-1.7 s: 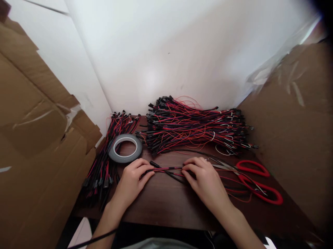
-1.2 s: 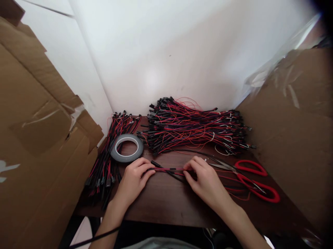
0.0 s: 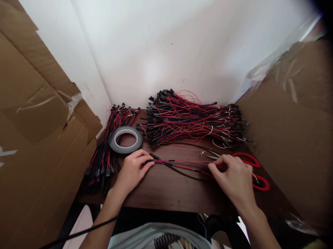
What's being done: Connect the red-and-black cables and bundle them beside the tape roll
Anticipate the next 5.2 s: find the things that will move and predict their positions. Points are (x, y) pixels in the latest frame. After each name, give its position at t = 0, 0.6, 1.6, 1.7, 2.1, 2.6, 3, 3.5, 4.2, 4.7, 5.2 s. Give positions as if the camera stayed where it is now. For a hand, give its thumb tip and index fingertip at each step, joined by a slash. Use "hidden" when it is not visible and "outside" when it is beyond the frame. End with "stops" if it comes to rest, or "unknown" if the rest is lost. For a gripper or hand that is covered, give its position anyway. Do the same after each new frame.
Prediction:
small bunch of red-and-black cables: (187, 164) (182, 162) (188, 160) (188, 161) (192, 164) (196, 165) stops
left hand: (153, 161)/(156, 160) (155, 164)/(157, 156) (188, 160)/(186, 164) (185, 160)/(184, 165) (180, 160)/(177, 164) stops
right hand: (212, 162)/(215, 167) (188, 161)/(185, 162) (189, 157)/(190, 166) (191, 159)/(192, 166) (199, 163)/(199, 168) (206, 165)/(206, 167) (206, 165)/(207, 170) (203, 165)/(208, 171) (205, 165)/(203, 166) (209, 164)/(208, 167) (209, 161)/(209, 166)

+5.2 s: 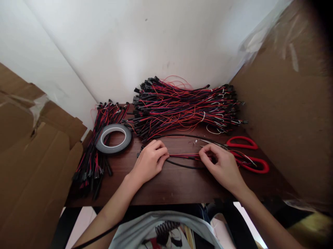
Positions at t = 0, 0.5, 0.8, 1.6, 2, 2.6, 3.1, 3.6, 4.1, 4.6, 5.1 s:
small bunch of red-and-black cables: (186, 156) (177, 155) (174, 155) (171, 155) (177, 156) (185, 156) (186, 158) (185, 157) (169, 152) (173, 156) (183, 157)
right hand: (201, 152)/(201, 157) (183, 154)/(181, 152) (178, 150)/(178, 154) (176, 148)/(180, 153) (184, 144)/(187, 150) (204, 151)/(207, 158) (206, 158)/(211, 166) (209, 159)/(210, 152) (172, 154)/(167, 151) (178, 156)/(176, 158) (194, 156)/(192, 158)

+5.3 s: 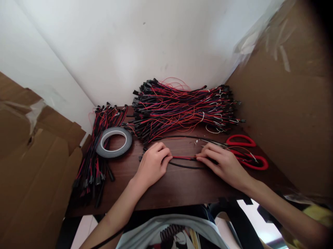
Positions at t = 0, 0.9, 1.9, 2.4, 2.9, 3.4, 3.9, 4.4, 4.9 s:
left hand: (171, 156)/(171, 160) (169, 155)/(172, 157) (146, 156)/(154, 150) (144, 159)/(148, 156) (143, 159)/(145, 157) (143, 161)/(146, 159) (141, 162)/(143, 160) (140, 162)/(143, 160) (139, 159)/(148, 153)
right hand: (199, 157)/(197, 158) (199, 158)/(203, 163) (200, 158)/(202, 163) (200, 160)/(199, 163) (197, 156)/(200, 161) (197, 158)/(201, 163) (196, 158)/(201, 163) (197, 158)/(200, 162) (197, 159)/(198, 162)

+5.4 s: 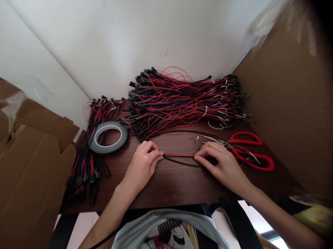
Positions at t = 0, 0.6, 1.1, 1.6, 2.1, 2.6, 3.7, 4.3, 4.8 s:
small bunch of red-and-black cables: (182, 156) (190, 156) (191, 156) stops
left hand: (163, 154)/(164, 157) (185, 157)/(189, 155) (186, 154)/(189, 156) (184, 153)/(187, 157) (185, 153)/(188, 156) (187, 156)/(190, 151) (187, 153)/(190, 154) (188, 154)/(191, 158) (188, 154)/(191, 158)
right hand: (196, 156)/(198, 161) (195, 155)/(195, 158) (199, 154)/(200, 159) (198, 155)/(196, 156) (197, 153)/(198, 157) (197, 153)/(201, 158) (199, 153)/(202, 159) (222, 202)/(221, 192) (230, 205)/(231, 214)

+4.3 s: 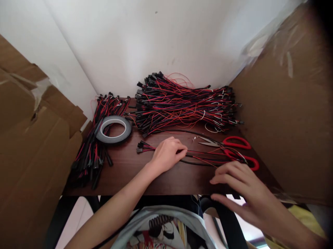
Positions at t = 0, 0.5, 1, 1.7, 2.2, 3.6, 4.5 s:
short piece of black tape: (213, 194) (214, 196) (195, 146) (190, 148) stops
right hand: (212, 192)/(211, 183) (219, 195)/(219, 202) (200, 154)/(197, 148) (193, 146)/(192, 146) (190, 148)/(191, 149) (191, 148)/(191, 151) (194, 146)/(192, 144)

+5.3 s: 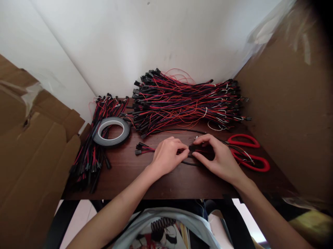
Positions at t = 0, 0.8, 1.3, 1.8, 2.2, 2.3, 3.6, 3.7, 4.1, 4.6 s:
right hand: (194, 152)/(197, 146) (195, 149)/(192, 149) (194, 150)/(192, 148) (196, 151)/(193, 148) (197, 150)/(194, 148) (198, 150)/(193, 149) (195, 150)/(193, 152) (195, 150)/(193, 152) (195, 150)/(199, 150) (195, 151)/(198, 150)

